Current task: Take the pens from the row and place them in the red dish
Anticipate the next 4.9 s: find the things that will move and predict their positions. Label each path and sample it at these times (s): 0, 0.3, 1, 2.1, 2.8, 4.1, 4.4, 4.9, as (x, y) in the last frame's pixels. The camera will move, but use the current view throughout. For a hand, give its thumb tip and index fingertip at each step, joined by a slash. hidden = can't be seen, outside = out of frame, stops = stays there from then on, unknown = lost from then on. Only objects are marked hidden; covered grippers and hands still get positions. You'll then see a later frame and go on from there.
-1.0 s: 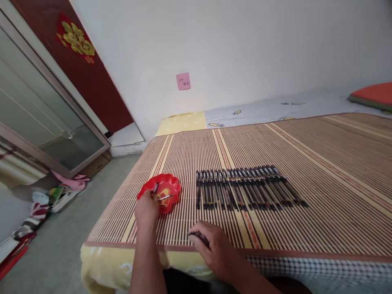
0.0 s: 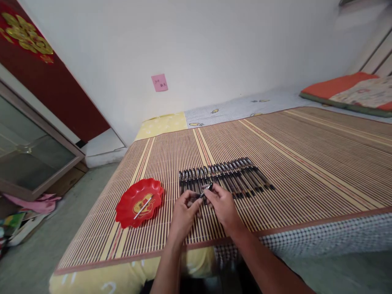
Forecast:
black gel pen: (205, 193) (209, 192) (200, 198) (198, 203) (200, 202) (216, 189) (192, 182) (181, 190)
black gel pen: hidden hidden hidden hidden hidden (173, 186) (166, 185) (163, 187)
left hand: (204, 198)/(199, 199) (203, 199)/(201, 203) (202, 202)/(199, 199) (200, 199)/(197, 209) (201, 202)/(199, 212) (174, 188)/(173, 184) (169, 187)/(168, 182) (166, 189)/(165, 184)
right hand: (204, 189)/(204, 192) (214, 183)/(212, 186) (206, 188)/(208, 193) (202, 192)/(201, 194) (205, 190)/(203, 189) (217, 184)/(217, 183) (189, 181)/(192, 181) (174, 181)/(179, 180)

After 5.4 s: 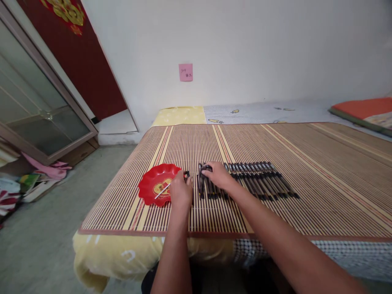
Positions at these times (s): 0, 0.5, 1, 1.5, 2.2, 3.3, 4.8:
black gel pen: (186, 176) (193, 176) (199, 186) (198, 184) (198, 184) (198, 184) (196, 181)
black pen cap: hidden (217, 203) (224, 197) (223, 196) (224, 192) (222, 186) (198, 164)
left hand: (189, 178)/(187, 173) (193, 178)/(194, 176) (195, 197)/(196, 184) (197, 199)/(198, 187) (193, 199)/(198, 189) (224, 198)/(217, 199) (204, 195)/(200, 189)
right hand: (203, 173)/(202, 172) (214, 206)/(212, 205) (221, 198)/(219, 197) (221, 196)/(218, 196) (223, 193)/(217, 193) (225, 189)/(220, 180) (200, 170)/(195, 164)

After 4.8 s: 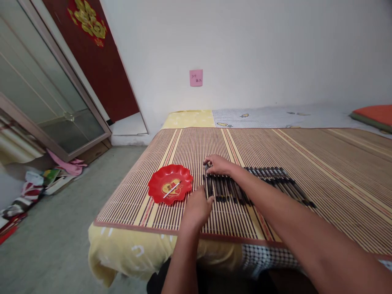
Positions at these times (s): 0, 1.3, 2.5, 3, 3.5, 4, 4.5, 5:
right hand: (208, 172)/(203, 166) (207, 171)/(202, 167) (210, 172)/(206, 167) (211, 168)/(205, 164) (214, 172)/(209, 165) (215, 172)/(209, 166) (218, 167)/(211, 163) (217, 172)/(213, 167)

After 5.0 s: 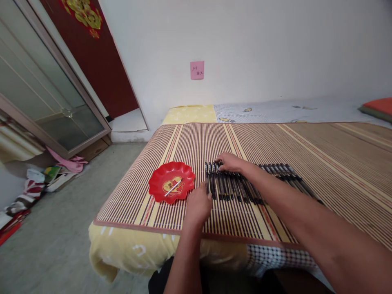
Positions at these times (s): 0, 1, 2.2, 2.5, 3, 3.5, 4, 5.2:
right hand: (220, 169)/(215, 164) (223, 166)/(218, 164) (227, 163)/(223, 161) (231, 163)/(228, 161) (233, 162)/(229, 161) (236, 167)/(230, 163) (235, 170)/(230, 164) (236, 167)/(232, 162)

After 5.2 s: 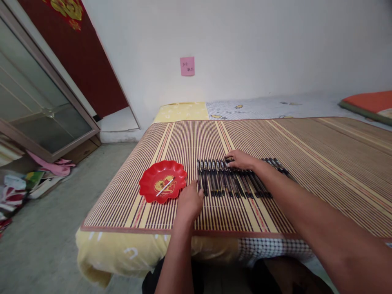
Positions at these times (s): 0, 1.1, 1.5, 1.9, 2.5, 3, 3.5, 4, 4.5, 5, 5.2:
right hand: (228, 164)/(224, 159) (231, 164)/(225, 158) (233, 167)/(227, 161) (233, 167)/(227, 162) (246, 150)/(239, 148) (254, 156)/(247, 154) (249, 162)/(243, 158) (248, 163)/(243, 159) (255, 161)/(249, 160) (251, 163)/(249, 163) (249, 163)/(249, 163)

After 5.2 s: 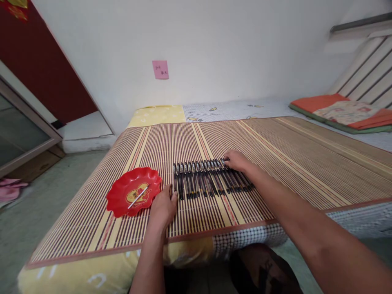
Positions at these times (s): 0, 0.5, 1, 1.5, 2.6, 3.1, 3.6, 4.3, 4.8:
right hand: (223, 162)/(223, 162) (221, 164)/(216, 158) (221, 165)/(218, 159) (216, 166)/(212, 161) (212, 166)/(208, 160) (211, 167)/(207, 160) (210, 165)/(207, 158) (206, 166)/(203, 160) (207, 167)/(203, 161)

